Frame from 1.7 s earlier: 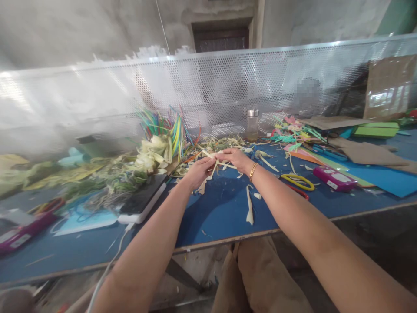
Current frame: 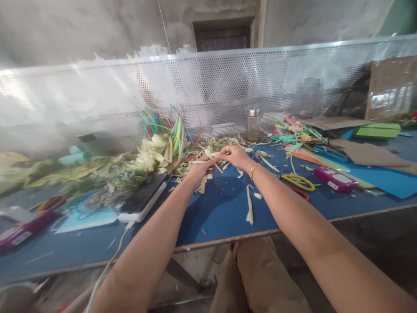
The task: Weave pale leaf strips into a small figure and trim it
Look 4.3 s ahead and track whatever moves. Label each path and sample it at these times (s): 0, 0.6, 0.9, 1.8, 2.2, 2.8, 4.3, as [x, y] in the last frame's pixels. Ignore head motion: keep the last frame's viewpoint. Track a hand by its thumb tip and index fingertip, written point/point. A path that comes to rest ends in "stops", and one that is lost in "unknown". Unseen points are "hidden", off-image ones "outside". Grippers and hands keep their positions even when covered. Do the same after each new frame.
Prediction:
right hand: [216, 157]/[219, 158] [220, 153]/[223, 155] [217, 159]/[217, 158] [220, 155]/[219, 154] [222, 154]/[222, 150] [225, 149]/[228, 151] [221, 153]/[224, 155]

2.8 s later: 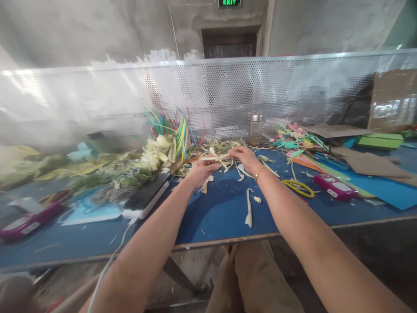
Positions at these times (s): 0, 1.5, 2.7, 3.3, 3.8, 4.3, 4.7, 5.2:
left hand: [220, 166]/[217, 161] [223, 166]/[220, 165] [222, 166]/[224, 163] [218, 163]/[222, 161] [218, 161]/[213, 159] [215, 159]/[212, 158] [217, 160]/[217, 160] [221, 163]/[220, 159]
right hand: [227, 153]/[229, 154] [223, 156]/[225, 158] [230, 144]/[229, 155] [220, 167]/[225, 160] [217, 163]/[221, 168] [221, 159]/[219, 160] [220, 160]/[220, 161] [221, 160]/[222, 162]

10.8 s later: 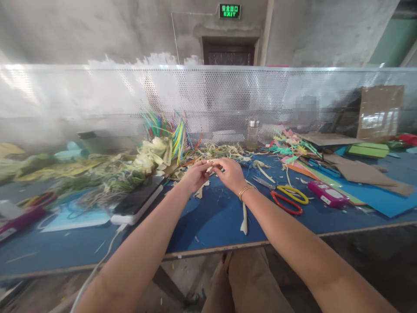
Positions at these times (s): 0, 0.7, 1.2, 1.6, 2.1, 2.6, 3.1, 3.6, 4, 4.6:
left hand: [214, 165]/[209, 164] [218, 166]/[214, 163] [211, 162]/[208, 163] [213, 166]/[209, 165] [216, 167]/[211, 164] [218, 170]/[213, 168] [218, 167]/[213, 167] [217, 163]/[214, 168] [222, 169]/[215, 173] [218, 164]/[217, 157]
right hand: [212, 169]/[213, 168] [214, 164]/[218, 166] [214, 166]/[213, 165] [212, 165]/[211, 167] [214, 165]/[216, 168] [216, 164]/[220, 169] [217, 162]/[217, 167] [220, 159]/[221, 164] [220, 160]/[221, 164] [218, 162]/[219, 162]

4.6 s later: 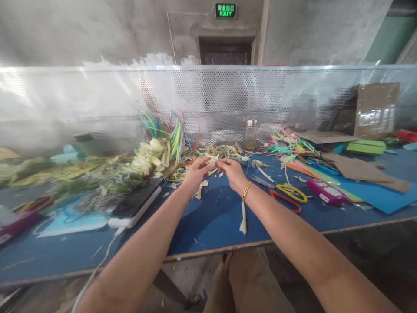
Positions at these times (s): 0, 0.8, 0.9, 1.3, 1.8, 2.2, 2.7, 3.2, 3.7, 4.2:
left hand: [216, 164]/[215, 158] [216, 165]/[214, 167] [216, 167]/[213, 167] [214, 168]/[212, 166] [214, 167]/[213, 165] [211, 164]/[207, 167] [211, 163]/[212, 162] [218, 171]/[215, 174] [218, 175]/[218, 177] [215, 168]/[213, 170]
right hand: [216, 162]/[217, 162] [215, 164]/[216, 166] [214, 164]/[215, 167] [219, 159]/[221, 163] [217, 161]/[218, 164] [215, 166]/[214, 165] [213, 167]/[214, 166] [213, 167]/[212, 168] [215, 164]/[217, 167] [213, 166]/[215, 172]

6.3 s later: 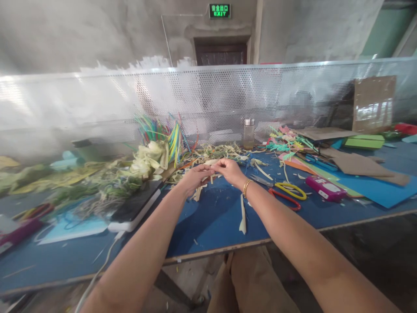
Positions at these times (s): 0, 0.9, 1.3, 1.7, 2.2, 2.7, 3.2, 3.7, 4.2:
left hand: [217, 173]/[213, 173] [213, 167]/[210, 166] [215, 166]/[215, 169] [213, 164]/[213, 168] [216, 171]/[213, 171] [214, 170]/[212, 168] [213, 165]/[213, 169] [215, 169]/[212, 169] [216, 171]/[211, 171]
right hand: [211, 167]/[214, 170] [213, 163]/[214, 166] [213, 163]/[214, 167] [213, 162]/[213, 166] [217, 159]/[216, 162] [220, 156]/[218, 165] [214, 164]/[214, 165] [212, 164]/[214, 165] [216, 164]/[217, 166]

